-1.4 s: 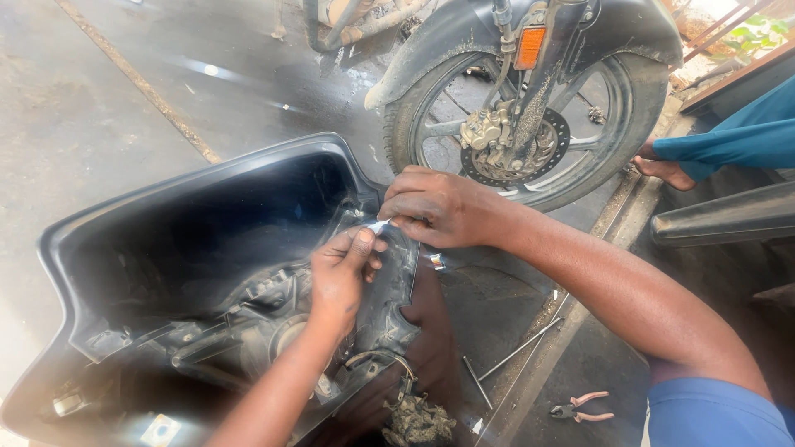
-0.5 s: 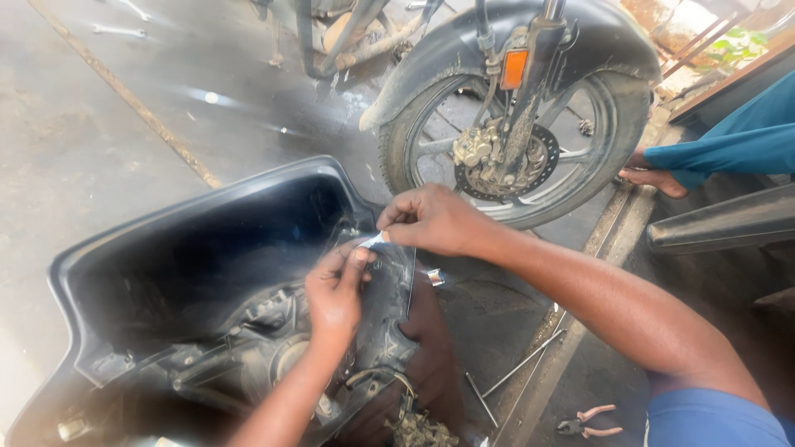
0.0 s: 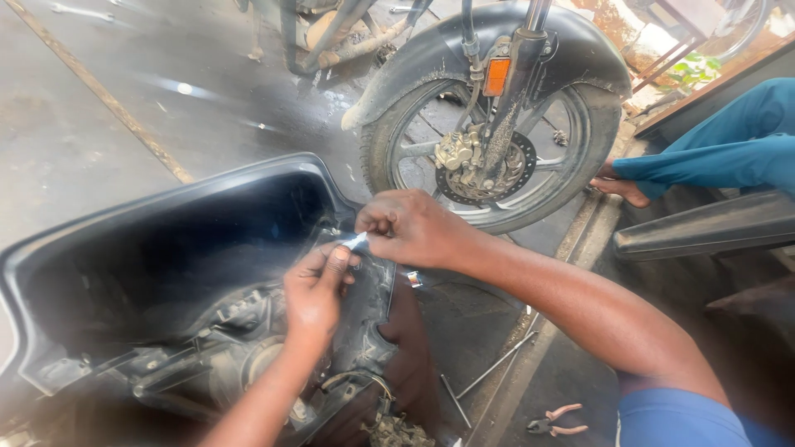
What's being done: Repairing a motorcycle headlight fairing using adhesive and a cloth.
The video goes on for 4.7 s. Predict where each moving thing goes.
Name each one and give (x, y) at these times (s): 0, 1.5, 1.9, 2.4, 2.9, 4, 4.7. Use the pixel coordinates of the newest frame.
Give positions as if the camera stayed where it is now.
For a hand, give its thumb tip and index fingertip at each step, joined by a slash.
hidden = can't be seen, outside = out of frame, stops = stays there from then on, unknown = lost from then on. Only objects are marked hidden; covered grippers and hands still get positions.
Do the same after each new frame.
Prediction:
small glue tube with white nozzle: (355, 242) (338, 239) (347, 237) (323, 221) (342, 229) (416, 239) (422, 237)
tiny glue tube cap: (365, 235) (389, 183) (512, 226) hidden hidden hidden hidden
left hand: (343, 250)/(353, 249) (330, 249)/(340, 247) (335, 250)/(341, 254) (319, 242)/(322, 255) (336, 247)/(337, 248) (352, 266)/(348, 239) (366, 257)/(349, 234)
right hand: (369, 242)/(367, 232) (399, 188)/(398, 182) (507, 226)/(510, 225) (468, 366)/(468, 365) (501, 313)/(503, 303) (424, 241)/(422, 236) (428, 238)/(429, 232)

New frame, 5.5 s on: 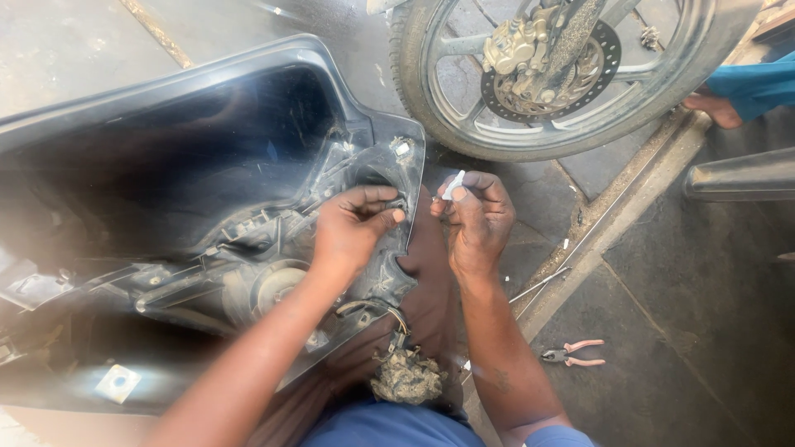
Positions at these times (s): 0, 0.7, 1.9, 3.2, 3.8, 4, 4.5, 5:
left hand: (400, 213)/(394, 192) (388, 209)/(373, 171) (387, 215)/(384, 183) (385, 214)/(386, 197) (374, 204)/(381, 189) (376, 202)/(382, 192) (380, 207)/(382, 196) (384, 210)/(383, 203)

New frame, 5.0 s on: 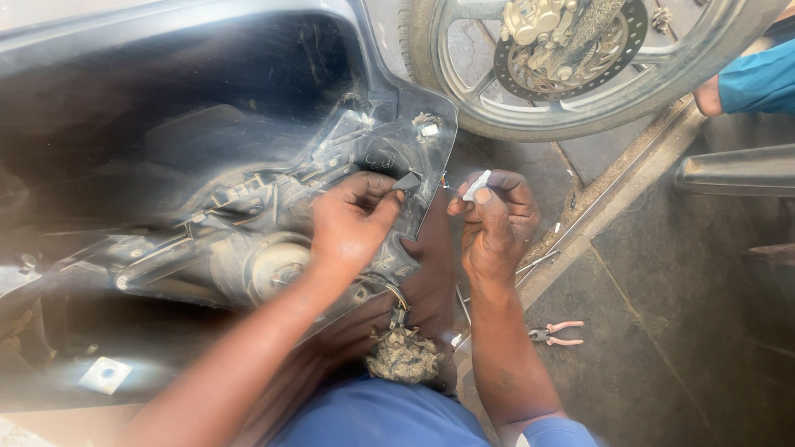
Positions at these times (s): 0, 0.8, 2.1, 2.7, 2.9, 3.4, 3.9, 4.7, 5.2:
small glue tube with white nozzle: (476, 187) (467, 194) (654, 158) (638, 161) (636, 161) (637, 165) (640, 160) (650, 147) (581, 187)
small black plastic fragment: (407, 183) (401, 188) (389, 187) (395, 184) (393, 184) (396, 184) (393, 183) (390, 179) (409, 180)
left hand: (399, 196)/(398, 188) (390, 193)/(393, 192) (378, 195)/(379, 193) (385, 194)/(386, 190) (385, 194)/(383, 190) (386, 195)/(386, 193) (384, 195)/(385, 193) (381, 193)/(381, 189) (397, 189)/(399, 183)
right hand: (484, 190)/(486, 180) (477, 197)/(478, 187) (668, 168)/outside (646, 174)/(791, 159) (642, 173)/(792, 158) (647, 177)/outside (650, 170)/outside (659, 160)/outside (591, 194)/(706, 154)

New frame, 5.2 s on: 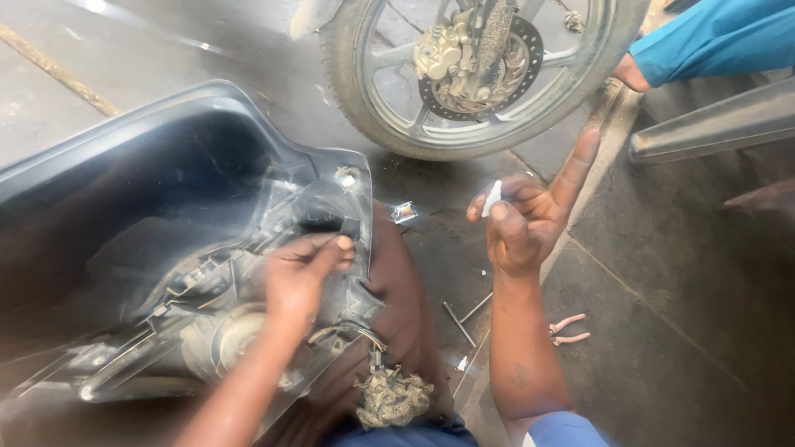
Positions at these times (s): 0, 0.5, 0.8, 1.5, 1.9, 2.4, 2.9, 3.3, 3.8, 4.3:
small glue tube with white nozzle: (492, 199) (463, 208) (458, 208) (457, 212) (450, 215) (452, 212) (451, 212) (451, 215) (450, 213) (441, 217)
right hand: (498, 204)/(590, 141) (468, 216)/(544, 144) (463, 217)/(534, 144) (463, 217)/(525, 146) (457, 220)/(510, 147) (457, 220)/(507, 148) (456, 219)/(498, 150) (456, 222)/(496, 153) (456, 221)/(487, 157) (446, 224)/(467, 172)

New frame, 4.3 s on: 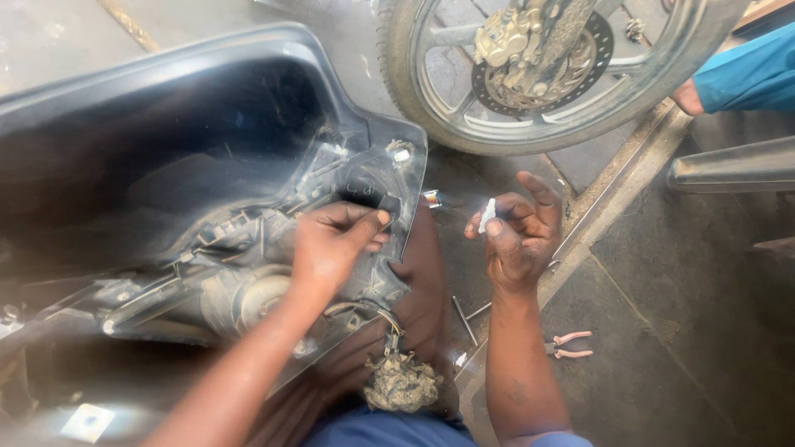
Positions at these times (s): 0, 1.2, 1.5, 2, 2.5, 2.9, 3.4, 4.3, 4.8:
small glue tube with white nozzle: (487, 216) (459, 208) (449, 213) (446, 212) stops
small black plastic fragment: (390, 207) (386, 201) (380, 202) (380, 204) (379, 209) (381, 214) (377, 205) (377, 201) (370, 189)
left hand: (380, 216)/(381, 218) (378, 209)/(383, 210) (369, 206)/(374, 202) (372, 210)/(376, 210) (371, 210)/(374, 219) (370, 214)/(377, 215) (367, 213)/(370, 198) (363, 209)/(368, 205) (363, 202)/(365, 199)
right hand: (492, 224)/(524, 174) (466, 213)/(478, 203) (456, 218)/(465, 207) (453, 217)/(461, 207) (452, 215)/(460, 205) (452, 218)/(457, 209) (452, 216)/(458, 204) stops

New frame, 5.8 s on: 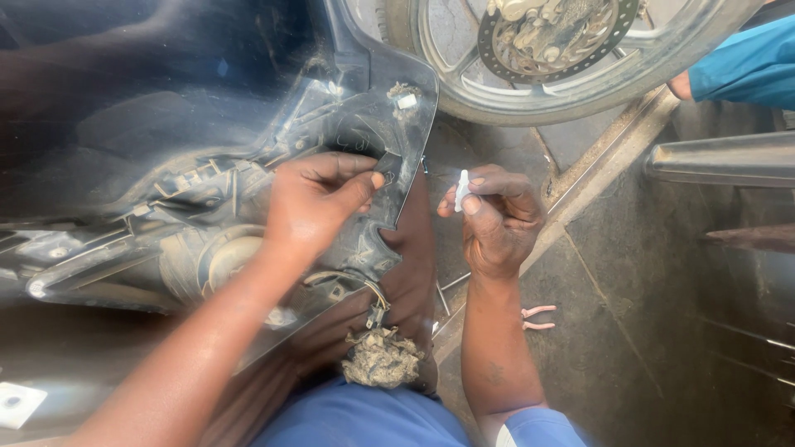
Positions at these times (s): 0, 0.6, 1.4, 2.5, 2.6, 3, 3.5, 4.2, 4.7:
small glue tube with white nozzle: (462, 190) (458, 191) (457, 189) (454, 190) (453, 190) (451, 189) (451, 191) (447, 189) (444, 190)
right hand: (471, 197)/(478, 187) (467, 197)/(475, 187) (466, 197)/(473, 187) (464, 194)/(471, 182) (462, 195)/(470, 182) (461, 195)/(466, 181) (461, 196)/(468, 182) (456, 195)/(463, 181) (454, 194)/(459, 180)

